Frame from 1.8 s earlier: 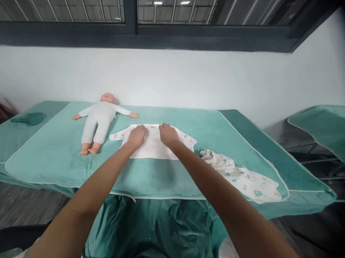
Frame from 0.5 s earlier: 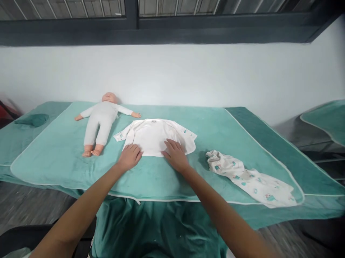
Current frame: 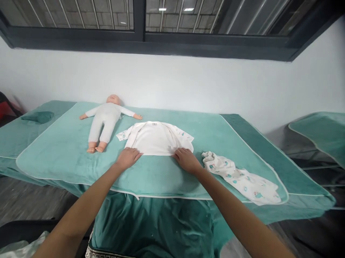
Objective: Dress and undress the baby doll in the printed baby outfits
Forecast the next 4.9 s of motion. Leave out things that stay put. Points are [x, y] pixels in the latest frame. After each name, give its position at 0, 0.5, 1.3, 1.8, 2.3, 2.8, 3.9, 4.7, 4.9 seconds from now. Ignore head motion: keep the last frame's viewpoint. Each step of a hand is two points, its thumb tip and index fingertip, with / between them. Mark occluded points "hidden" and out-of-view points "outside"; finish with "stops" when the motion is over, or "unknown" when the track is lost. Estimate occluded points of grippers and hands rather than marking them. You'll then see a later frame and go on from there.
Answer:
left hand: [141, 154]/[137, 156] [140, 152]/[136, 154] [127, 142]/[125, 137] [127, 145]/[130, 138] [123, 135]/[123, 129] [128, 136]/[128, 138] stops
right hand: [172, 155]/[174, 157] [190, 137]/[192, 138] [189, 130]/[186, 128] [146, 129]/[145, 128] [144, 131]/[143, 127] [140, 133]/[142, 126] [145, 132]/[146, 129] [159, 130]/[163, 126] [159, 130]/[164, 123]

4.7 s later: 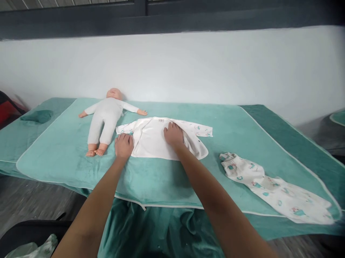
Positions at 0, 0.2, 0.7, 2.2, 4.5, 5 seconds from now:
baby doll with white body: [107, 113] [107, 113] [107, 113] [107, 113] [166, 135] [167, 132]
printed baby shirt: [163, 138] [162, 138] [162, 140] [160, 140] [143, 138] [144, 142]
right hand: [166, 128]/[170, 123] [166, 128]/[172, 119] [161, 130]/[160, 124] [166, 143]/[168, 135] [143, 124]/[145, 122] [149, 119]/[149, 117]

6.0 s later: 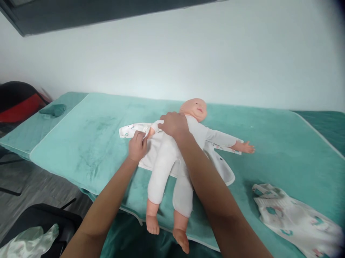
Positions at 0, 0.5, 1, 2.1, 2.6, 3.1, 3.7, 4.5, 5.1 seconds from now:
baby doll with white body: [178, 147] [177, 147] [178, 146] [171, 143] [170, 143] [174, 144] [176, 143] [169, 147] [165, 148]
printed baby shirt: [151, 152] [152, 150] [152, 152] [195, 167] [194, 166] [161, 140] [166, 138] [190, 163] [187, 157]
left hand: [145, 137]/[146, 136] [146, 138]/[151, 133] [152, 139]/[154, 131] [170, 124]/[168, 124] [146, 144]/[141, 138] [179, 176]/[181, 179] [186, 167]/[192, 158] [194, 132]/[207, 126] [188, 124]/[195, 122]
right hand: [160, 124]/[162, 123] [156, 126]/[159, 125] [165, 118]/[158, 115] [185, 136]/[190, 123] [186, 136]/[190, 124] [187, 136]/[190, 125] [189, 136]/[189, 126] [195, 144]/[189, 138] [197, 141]/[199, 139]

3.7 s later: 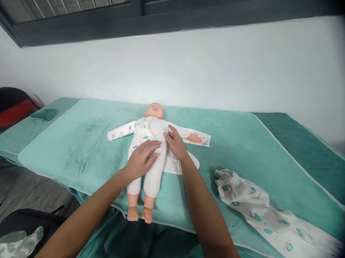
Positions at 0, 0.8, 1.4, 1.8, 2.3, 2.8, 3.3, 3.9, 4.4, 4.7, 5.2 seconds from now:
baby doll with white body: [152, 138] [149, 143] [146, 145] [143, 144] [149, 145] [146, 143] [148, 140] stops
printed baby shirt: [142, 133] [167, 156] [167, 152] [168, 151] [170, 146] [151, 139] stops
left hand: [157, 155]/[162, 148] [168, 129]/[179, 125] [164, 124]/[171, 122] [159, 128]/[164, 128] [168, 127]/[171, 121] [152, 118]/[154, 118] [129, 133]/[130, 126] [114, 130]/[116, 123] [111, 129]/[113, 124] [109, 129]/[109, 122] [106, 128]/[107, 124]
right hand: [165, 133]/[167, 126] [170, 139]/[165, 135] [174, 138]/[176, 136] [188, 131]/[190, 134] [179, 133]/[179, 123] [166, 151]/[160, 136] [168, 133]/[169, 129] [174, 132]/[172, 126] [190, 143]/[202, 137] [194, 137]/[197, 135] [190, 134]/[194, 130]

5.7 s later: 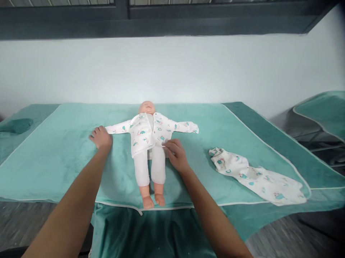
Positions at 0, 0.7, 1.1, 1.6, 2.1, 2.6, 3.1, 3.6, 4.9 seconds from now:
baby doll with white body: [149, 135] [149, 135] [148, 137] [150, 126] [151, 129] [149, 146] stops
printed baby shirt: [150, 133] [151, 133] [148, 132] [150, 122] [150, 126] stops
printed baby pants: [256, 178] [256, 178] [256, 178] [256, 178] [256, 178] [256, 178] [261, 178] [243, 183] outside
right hand: [165, 149]/[162, 147] [178, 143]/[177, 142] [163, 137]/[163, 134] [164, 133]/[163, 122] [170, 137]/[172, 133] [188, 196]/[187, 190] [218, 161]/[214, 157] [209, 162]/[208, 161] unknown

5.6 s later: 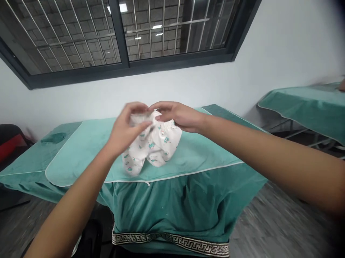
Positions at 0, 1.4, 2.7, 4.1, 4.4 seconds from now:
printed baby pants: [152, 141] [159, 148] [153, 163] [153, 144] [153, 142]
left hand: [154, 122]/[144, 108] [161, 139]/[162, 137] [157, 147]/[156, 148] [153, 129]/[153, 125] [151, 128]/[152, 130]
right hand: [157, 122]/[151, 112] [158, 121]/[157, 130] [160, 150]/[160, 152] [162, 130]/[162, 130] [161, 130]/[160, 127]

